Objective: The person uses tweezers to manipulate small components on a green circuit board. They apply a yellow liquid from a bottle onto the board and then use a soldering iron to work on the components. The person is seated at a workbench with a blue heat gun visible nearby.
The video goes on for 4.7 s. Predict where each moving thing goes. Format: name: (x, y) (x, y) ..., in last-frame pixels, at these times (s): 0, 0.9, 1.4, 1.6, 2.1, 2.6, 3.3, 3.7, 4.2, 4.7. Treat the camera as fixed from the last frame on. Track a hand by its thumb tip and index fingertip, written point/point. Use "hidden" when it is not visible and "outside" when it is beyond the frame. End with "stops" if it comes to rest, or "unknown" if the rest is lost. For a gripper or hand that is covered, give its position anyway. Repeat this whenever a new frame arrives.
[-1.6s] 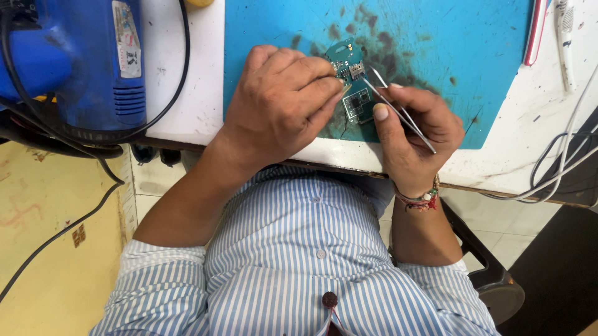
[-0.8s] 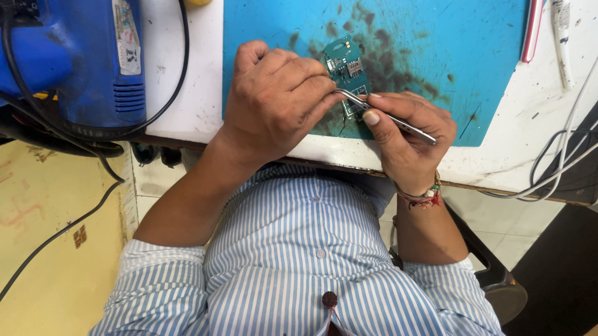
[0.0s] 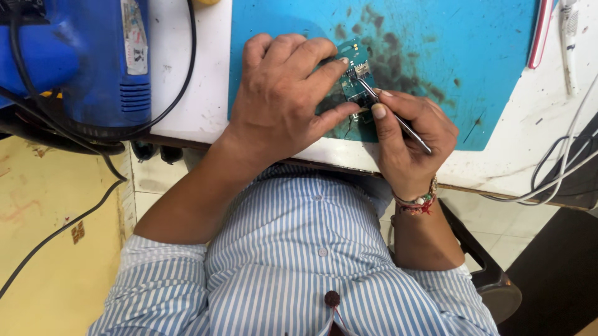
metal tweezers: (395, 116) (392, 116) (384, 117) (385, 121) (382, 121) (386, 122) (369, 126) (371, 127) (389, 131) (409, 126)
left hand: (348, 112)/(335, 66) (346, 111)/(332, 67) (346, 111)/(333, 66) (346, 111)/(334, 67) (345, 111)/(332, 67) (345, 111)/(332, 67) (343, 111)/(333, 67) (344, 112)/(334, 67) (342, 105)/(342, 84) (341, 87)/(322, 82)
right hand: (379, 105)/(383, 97) (376, 106)/(379, 97) (369, 108)/(376, 99) (365, 110)/(374, 103) (365, 111)/(372, 104) (368, 112)/(376, 103) (356, 120)/(360, 109) (358, 121)/(361, 111) (367, 124)/(379, 111) (398, 117)/(410, 106)

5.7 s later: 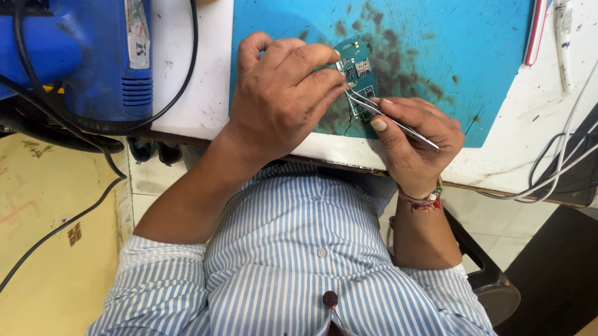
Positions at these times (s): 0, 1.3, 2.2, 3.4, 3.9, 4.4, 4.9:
metal tweezers: (392, 119) (383, 116) (379, 119) (386, 121) (390, 121) (385, 120) (383, 119)
left hand: (337, 86)/(333, 81) (347, 110)/(332, 52) (346, 109)/(331, 53) (346, 110)/(332, 52) (346, 109)/(336, 56) (345, 111)/(337, 60) (345, 110)/(334, 61)
right hand: (374, 116)/(384, 102) (371, 104)/(379, 101) (363, 109)/(373, 106) (369, 107)/(377, 105) (376, 106)/(382, 105) (373, 106)/(381, 103) (370, 106)/(378, 102)

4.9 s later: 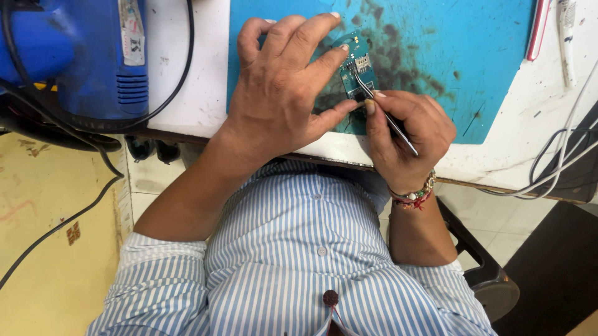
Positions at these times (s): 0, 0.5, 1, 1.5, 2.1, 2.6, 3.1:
metal tweezers: (384, 115) (379, 116) (382, 117) (377, 117) (376, 114) (395, 118) (411, 124)
left hand: (346, 106)/(335, 56) (346, 106)/(335, 57) (345, 107)/(334, 56) (345, 106)/(334, 56) (345, 107)/(334, 55) (345, 106)/(341, 59) (324, 70)/(336, 60)
right hand: (371, 102)/(380, 97) (366, 104)/(377, 100) (366, 104)/(376, 102) (363, 105)/(373, 102) (363, 105)/(373, 99) (376, 103)/(385, 102) (394, 107)/(400, 103)

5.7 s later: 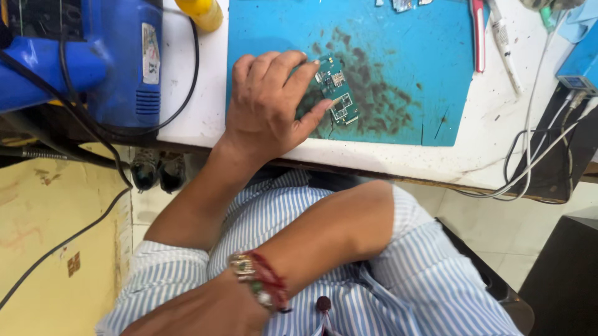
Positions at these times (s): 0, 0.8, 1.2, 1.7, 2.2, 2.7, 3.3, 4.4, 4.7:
metal tweezers: hidden (394, 39) (400, 59) (393, 59) (390, 66) (380, 78) stops
green circuit board: (336, 90) (325, 82) (325, 91) (329, 71) (329, 69) (326, 72) stops
left hand: (328, 106)/(314, 64) (330, 112)/(313, 37) (321, 74)/(317, 44) (307, 63)/(321, 35) stops
right hand: outside (380, 27)/(368, 25) (380, 46)/(380, 34) (378, 54)/(373, 46) (373, 64)/(370, 59) (361, 83)/(364, 78) stops

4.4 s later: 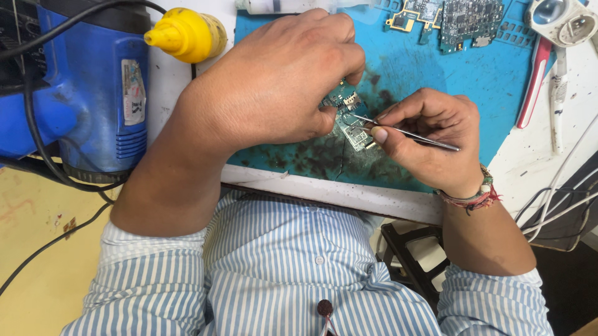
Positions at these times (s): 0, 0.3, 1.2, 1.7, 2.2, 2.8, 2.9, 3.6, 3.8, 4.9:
metal tweezers: (405, 133) (405, 133) (404, 132) (404, 132) (404, 133) (422, 135) (431, 132) (424, 129) (420, 129) (418, 127)
green circuit board: (349, 114) (349, 114) (349, 114) (349, 114) (348, 114) (355, 117) (357, 119) (372, 98) stops
left hand: (324, 106)/(345, 78) (324, 107)/(344, 79) (324, 108)/(346, 78) (324, 108)/(346, 78) (327, 113)/(347, 78) (334, 117)/(349, 82) (330, 124)/(352, 83) (340, 116)/(344, 76) stops
right hand: (381, 133)/(388, 127) (380, 132)/(388, 128) (380, 132)/(385, 128) (379, 132)/(386, 127) (381, 132)/(386, 128) (396, 129)/(404, 126) (406, 125)/(413, 123) (398, 124)/(409, 120) (394, 125)/(403, 118) (393, 124)/(402, 118)

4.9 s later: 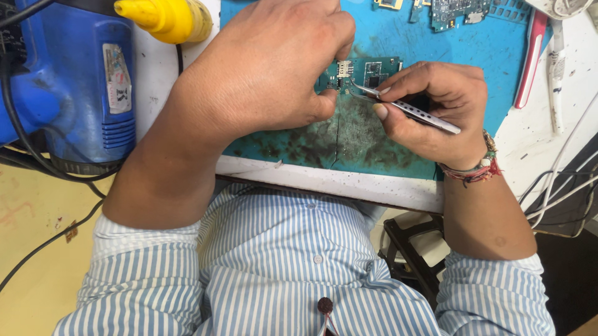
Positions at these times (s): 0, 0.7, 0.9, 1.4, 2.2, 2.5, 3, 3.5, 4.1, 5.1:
metal tweezers: (406, 108) (410, 104) (411, 103) (411, 103) (410, 104) (408, 104) (408, 104) (410, 104) (418, 104) hidden
yellow plastic bottle: (169, 17) (169, 17) (169, 17) (169, 17) (169, 17) (169, 17) (169, 17) (169, 17) (169, 17) (165, 42)
left hand: (324, 98)/(328, 53) (325, 98)/(329, 53) (325, 98)/(327, 55) (325, 98)/(327, 55) (325, 99)/(327, 56) (325, 98)/(327, 56) (324, 98)/(325, 56) (323, 97)/(327, 54) (325, 99)/(328, 54) (323, 115)/(332, 71)
right hand: (381, 106)/(390, 100) (385, 101)/(394, 99) (385, 101)/(396, 99) (386, 99)/(396, 97) (385, 98)/(396, 98) (384, 100)/(395, 98) (384, 100)/(394, 97) (384, 97)/(395, 96) (396, 94)/(407, 88) (132, 106)/(81, 38)

